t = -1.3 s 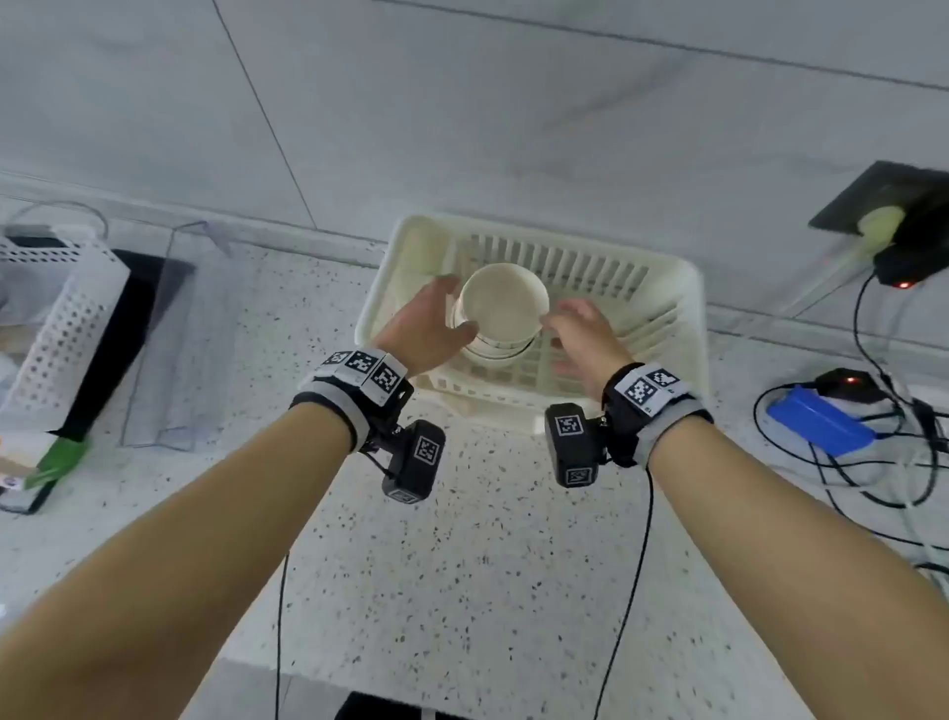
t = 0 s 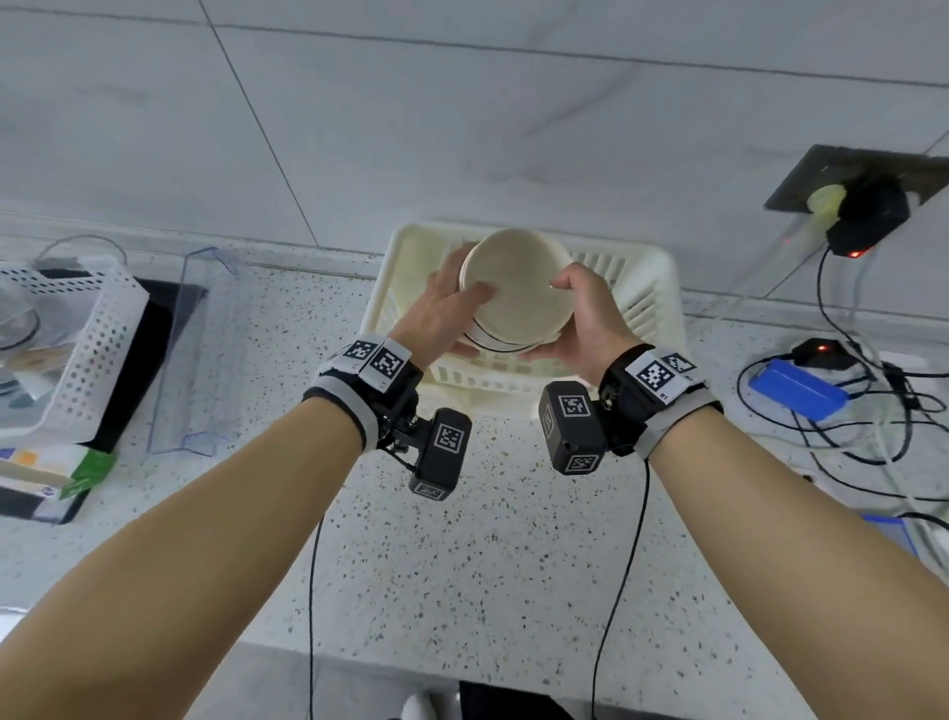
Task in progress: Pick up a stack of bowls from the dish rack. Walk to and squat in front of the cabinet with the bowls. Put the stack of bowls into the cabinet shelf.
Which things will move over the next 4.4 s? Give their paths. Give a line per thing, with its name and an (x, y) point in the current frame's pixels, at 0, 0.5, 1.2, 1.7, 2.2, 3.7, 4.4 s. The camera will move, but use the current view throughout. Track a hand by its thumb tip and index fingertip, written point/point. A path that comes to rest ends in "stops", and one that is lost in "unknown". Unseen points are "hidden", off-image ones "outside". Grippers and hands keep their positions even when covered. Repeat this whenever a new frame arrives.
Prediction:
stack of cream bowls: (516, 291) (485, 580) outside (516, 713) (526, 585) (527, 580) (525, 577)
left hand: (494, 287)/(482, 245) (435, 575)/(448, 513) outside (493, 719)/(495, 673) (512, 591)/(510, 574) (528, 600)/(515, 557) (526, 598)/(512, 553)
right hand: (547, 285)/(534, 281) (523, 599)/(512, 555) outside (538, 715)/(529, 695) (543, 584)/(539, 581) (516, 597)/(554, 551) (516, 593)/(549, 559)

